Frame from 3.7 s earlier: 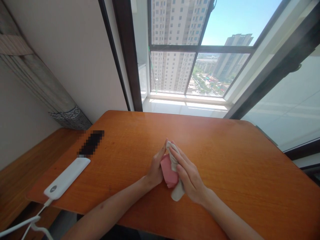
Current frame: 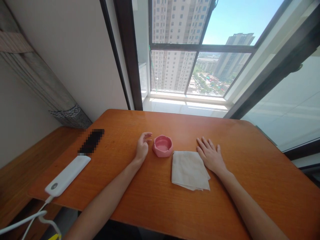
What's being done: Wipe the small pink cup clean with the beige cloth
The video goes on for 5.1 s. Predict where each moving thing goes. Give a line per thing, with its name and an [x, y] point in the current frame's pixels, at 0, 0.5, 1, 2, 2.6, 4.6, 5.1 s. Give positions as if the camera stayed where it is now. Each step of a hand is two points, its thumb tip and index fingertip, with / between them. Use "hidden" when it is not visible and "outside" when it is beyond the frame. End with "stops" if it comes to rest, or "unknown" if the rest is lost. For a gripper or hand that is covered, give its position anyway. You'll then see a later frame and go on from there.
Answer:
small pink cup: [163, 146] [163, 146] [166, 142] [232, 148] stops
beige cloth: [190, 170] [190, 170] [190, 170] [190, 170] [251, 181] [277, 189] [277, 189]
left hand: [148, 142]/[150, 135] [152, 143]/[156, 139] [152, 143]/[155, 138] [153, 143]/[157, 140] [154, 143]/[158, 141] unknown
right hand: [198, 148]/[197, 140] [190, 147]/[190, 136] [162, 149]/[171, 130] [206, 156]/[219, 141] [235, 185]/[228, 167] unknown

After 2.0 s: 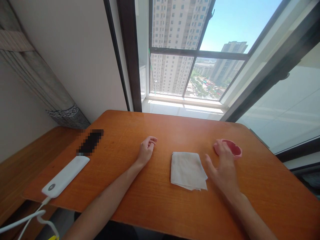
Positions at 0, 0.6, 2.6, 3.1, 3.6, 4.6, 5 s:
small pink cup: [230, 149] [230, 149] [230, 149] [230, 149] [230, 149] [171, 146] [171, 148]
beige cloth: [188, 171] [246, 181] [269, 186] stops
right hand: [204, 157]/[216, 143] [231, 185]/[225, 168] unknown

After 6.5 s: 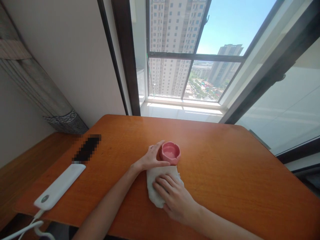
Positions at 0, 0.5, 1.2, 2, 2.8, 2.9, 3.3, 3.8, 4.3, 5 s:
small pink cup: [170, 153] [160, 144] [159, 154] [168, 158] [164, 161] [165, 161] [160, 160] [166, 165] [166, 159] [168, 160]
beige cloth: [163, 184] [182, 164] [169, 162] [179, 161] [187, 152] [183, 154] [166, 164] [177, 164] [179, 162] [182, 163]
left hand: [170, 165]/[166, 142] [159, 149]/[157, 137] [159, 149]/[160, 144] [171, 168]/[167, 146] [159, 147]/[165, 147] [159, 148]/[165, 147] [156, 147]/[162, 146] [166, 164]/[169, 152] [161, 154]/[164, 142] [162, 155]/[166, 143]
right hand: [161, 203]/[152, 185] [189, 157]/[187, 156] [161, 163]/[163, 168] [172, 154]/[169, 153] [191, 150]/[188, 149] unknown

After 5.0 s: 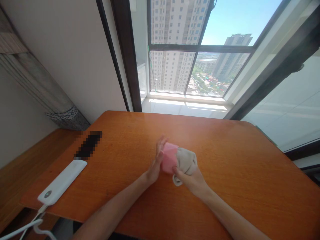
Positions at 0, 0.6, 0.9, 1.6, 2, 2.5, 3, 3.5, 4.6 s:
beige cloth: [186, 163] [180, 171] [187, 166] [184, 168] [188, 164] [187, 164] [182, 169] [178, 176] [179, 176]
left hand: [164, 153]/[168, 140] [162, 147]/[172, 142] [172, 171]/[171, 149] [165, 158]/[171, 149] [172, 167]/[172, 145] [166, 159]/[171, 144] [161, 152]/[171, 145] [161, 152]/[171, 148] [162, 155]/[171, 148]
right hand: [172, 167]/[172, 162] [169, 176]/[171, 176] [171, 168]/[171, 158] [167, 175]/[169, 163] [175, 161]/[173, 156] [171, 167]/[172, 160] [167, 174]/[171, 164] [166, 182]/[170, 172] [168, 183]/[171, 172]

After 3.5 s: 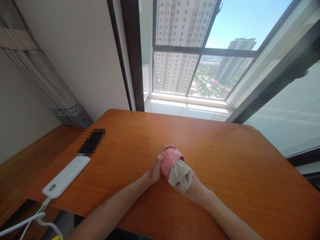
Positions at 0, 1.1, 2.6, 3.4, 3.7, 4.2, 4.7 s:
beige cloth: [180, 175] [181, 175] [179, 172] [189, 162] [181, 173] stops
left hand: [163, 151]/[174, 148] [165, 154]/[173, 148] [164, 152]/[174, 149] [170, 161]/[173, 145] [165, 153]/[174, 146] [165, 152]/[175, 151] [167, 153]/[176, 150]
right hand: [167, 182]/[172, 171] [169, 182]/[173, 172] [166, 181]/[171, 173] [174, 166]/[176, 157] [167, 179]/[170, 167] [166, 181]/[169, 171] [168, 177]/[170, 168]

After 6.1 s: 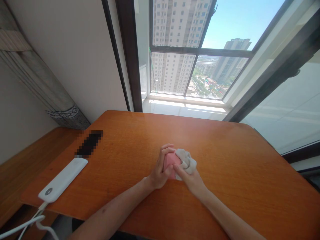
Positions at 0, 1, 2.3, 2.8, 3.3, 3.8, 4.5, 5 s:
beige cloth: [186, 162] [188, 161] [187, 166] [190, 166] [178, 173] [176, 177] [189, 170] [182, 175]
left hand: [171, 163]/[174, 150] [174, 164]/[171, 146] [172, 177]/[169, 155] [174, 188]/[170, 167] unknown
right hand: [172, 166]/[173, 156] [177, 160]/[176, 151] [192, 151]/[174, 158] [183, 160]/[185, 161] [168, 191]/[168, 183] [173, 182]/[170, 187] [180, 156]/[179, 159] [177, 165]/[173, 169]

